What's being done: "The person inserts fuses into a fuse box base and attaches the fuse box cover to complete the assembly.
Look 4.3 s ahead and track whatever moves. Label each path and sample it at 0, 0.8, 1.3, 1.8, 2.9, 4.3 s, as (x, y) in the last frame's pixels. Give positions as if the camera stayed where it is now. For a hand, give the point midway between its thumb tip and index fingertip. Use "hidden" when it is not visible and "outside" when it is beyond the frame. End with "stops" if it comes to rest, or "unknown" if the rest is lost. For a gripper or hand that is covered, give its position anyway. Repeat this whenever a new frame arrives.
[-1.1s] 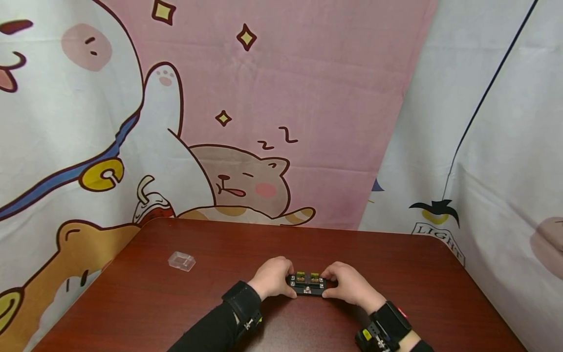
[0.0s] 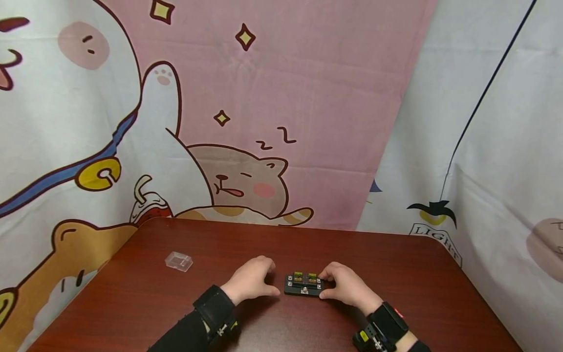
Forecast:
clear plastic fuse box cover: (179, 261) (179, 261) (179, 261) (184, 262) (198, 253) (268, 254)
left hand: (275, 285) (215, 264) (190, 262) (180, 264) (195, 259) (267, 257)

